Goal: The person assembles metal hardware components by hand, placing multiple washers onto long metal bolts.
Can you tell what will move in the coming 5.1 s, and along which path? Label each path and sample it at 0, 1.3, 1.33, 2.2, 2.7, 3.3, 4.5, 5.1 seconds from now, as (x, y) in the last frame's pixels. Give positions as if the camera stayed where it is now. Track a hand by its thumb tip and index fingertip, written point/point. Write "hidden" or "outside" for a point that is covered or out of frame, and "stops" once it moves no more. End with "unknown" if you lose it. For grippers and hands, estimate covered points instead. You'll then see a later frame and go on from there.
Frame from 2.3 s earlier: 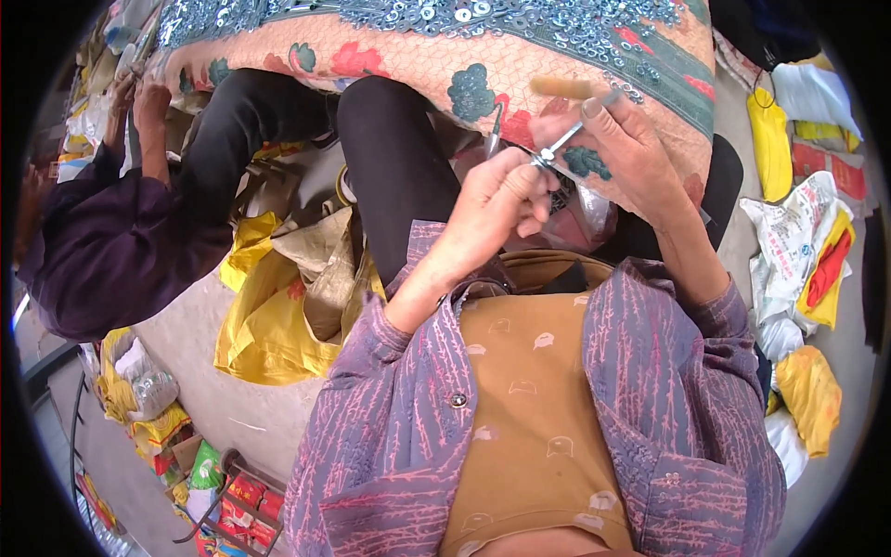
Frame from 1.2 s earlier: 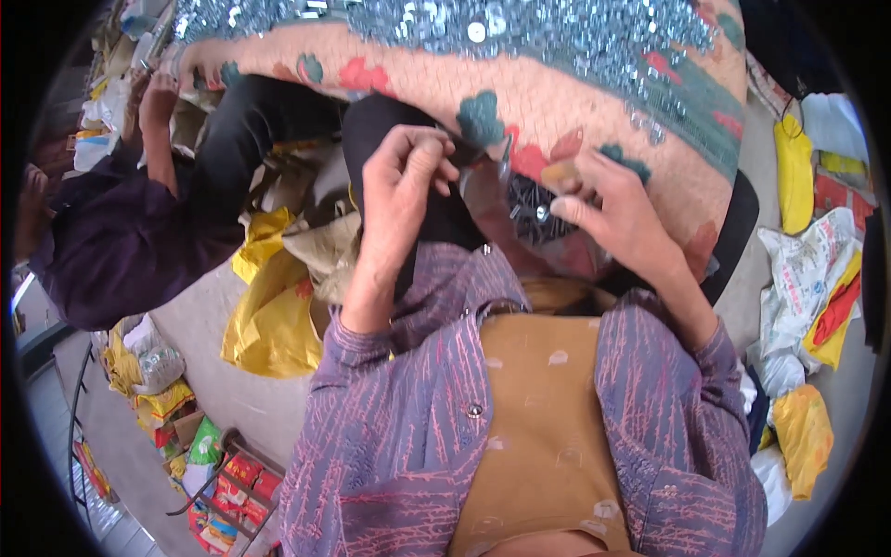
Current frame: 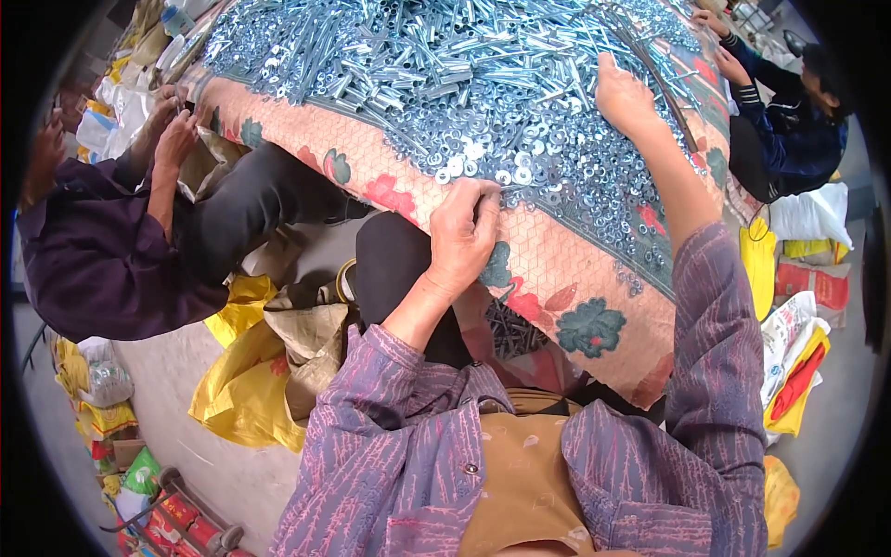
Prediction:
bunch of long metal bolts: hidden hidden hidden (658, 66) (565, 202) (600, 195) (588, 217) (593, 197)
left hand: (494, 197)/(493, 191) (497, 203)/(501, 197) (497, 203)/(500, 197) (499, 200)/(500, 195) (495, 191)/(494, 191) (448, 94)/(448, 87) (546, 231)/(541, 233) (465, 96)/(450, 99)
right hand: (610, 83)/(610, 70) (512, 69)/(504, 57) (513, 69)/(506, 59) (650, 24)/(636, 42) (568, 212)/(556, 210) (585, 216)/(565, 211) (579, 233)/(564, 236) (591, 222)/(573, 220)

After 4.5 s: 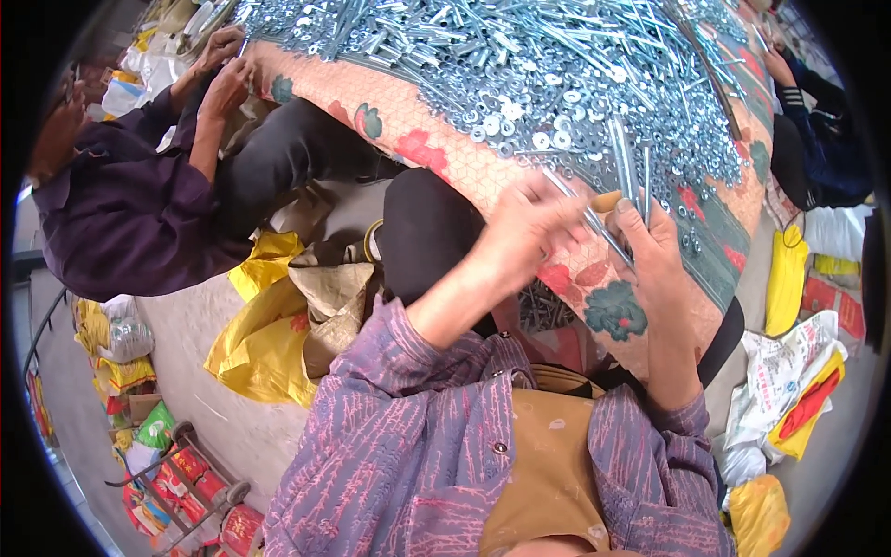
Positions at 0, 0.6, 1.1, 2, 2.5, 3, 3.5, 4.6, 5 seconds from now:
bunch of long metal bolts: (628, 188) (634, 168) (629, 178) (604, 184) (643, 158) (649, 151) (623, 142) (560, 137) (538, 142)
left hand: (583, 198)/(578, 200) (504, 56)/(488, 59) (538, 119)/(539, 126) (554, 142)/(554, 136) (545, 140)/(552, 159) (564, 149)/(579, 169) (525, 60)/(512, 50) (586, 150)/(598, 169) (555, 126)/(573, 139)
right hand: (617, 204)/(601, 206) (630, 194)/(612, 190) (610, 204)/(602, 198) (596, 211)/(586, 212) (622, 175)/(606, 176) (640, 138)/(608, 132) (626, 159)/(602, 140) (629, 151)/(616, 147) (675, 130)/(657, 121)

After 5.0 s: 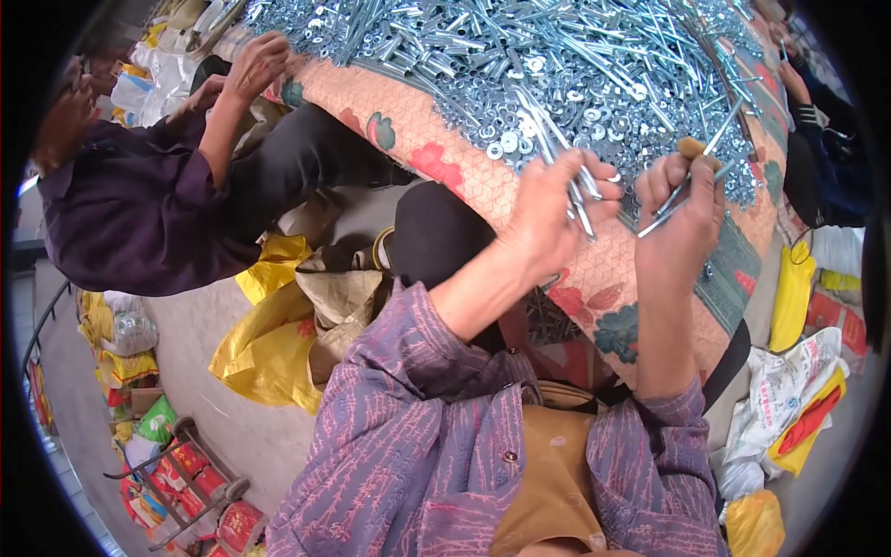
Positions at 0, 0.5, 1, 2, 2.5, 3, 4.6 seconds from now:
bunch of long metal bolts: (560, 160) (493, 63) (529, 84) (565, 160) (492, 35) (560, 133) (565, 238)
left hand: (577, 144)/(595, 158) (504, 71)/(488, 65) (543, 111)/(550, 108) (588, 146)/(604, 168) (488, 58)/(476, 47) (582, 158)/(588, 158) (594, 227)/(593, 244)
right hand: (699, 156)/(682, 146) (662, 181)/(641, 176) (634, 200)/(623, 178) (691, 179)/(663, 159) (656, 191)/(632, 185) (636, 230)/(620, 201) (650, 314)/(665, 249)

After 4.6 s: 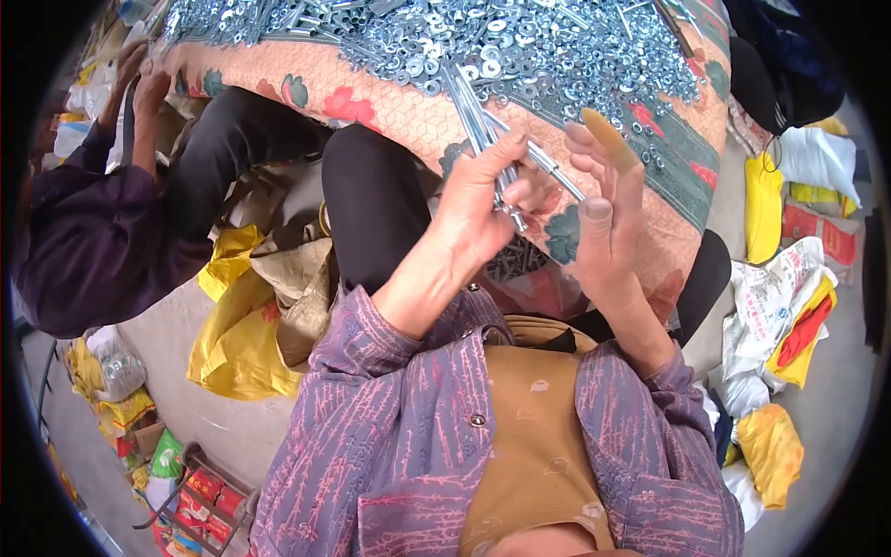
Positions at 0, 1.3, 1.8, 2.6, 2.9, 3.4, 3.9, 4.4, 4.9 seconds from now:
bunch of long metal bolts: (484, 143) (504, 152) (508, 155) (548, 185) (534, 161) (550, 175) (546, 187) (552, 186) (526, 165)
long bolt with sleeve and washers: hidden (528, 144) (533, 159) (582, 194) (578, 169) (591, 191) (588, 203) (598, 212) (608, 193)
left hand: (512, 126)/(517, 145) (528, 172)/(537, 163) (531, 189)/(532, 178) (550, 227)/(557, 214) (551, 213)/(557, 195) (557, 226)/(565, 213) (548, 241)/(556, 227) (556, 251)/(562, 237) (551, 214)/(553, 209)
right hand: (590, 195)/(593, 130) (579, 141)/(577, 123) (579, 124)/(576, 120) (635, 150)/(615, 151) (652, 128)/(645, 119) (638, 153)/(634, 148) (632, 177)/(638, 162) (621, 210)/(614, 191) (601, 188)/(599, 188)

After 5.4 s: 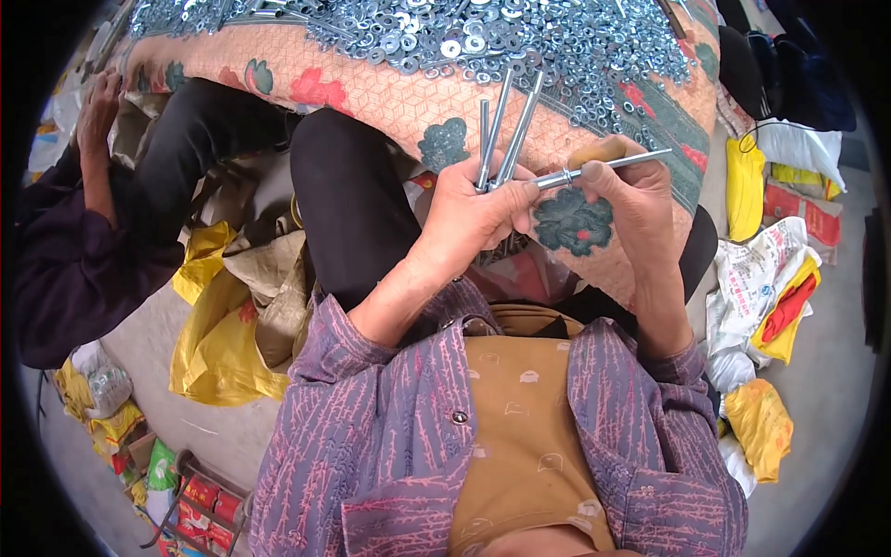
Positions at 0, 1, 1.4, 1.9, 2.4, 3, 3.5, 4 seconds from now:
bunch of long metal bolts: (503, 142) (501, 134) (544, 192) (482, 139) (460, 132) (491, 134) (469, 123) (465, 128)
left hand: (531, 184)/(534, 185) (529, 179)/(530, 182) (532, 202)/(525, 195) (515, 183)/(514, 175) (512, 148)/(512, 154) (523, 175)/(523, 160) (500, 161)/(502, 153) (490, 161)/(498, 159)
right hand: (589, 164)/(577, 158) (638, 141)/(589, 133) (576, 162)/(558, 171) (574, 176)/(559, 194) (499, 216)/(522, 153) (585, 114)/(561, 87) (556, 119)/(555, 103) (539, 111)/(541, 100)

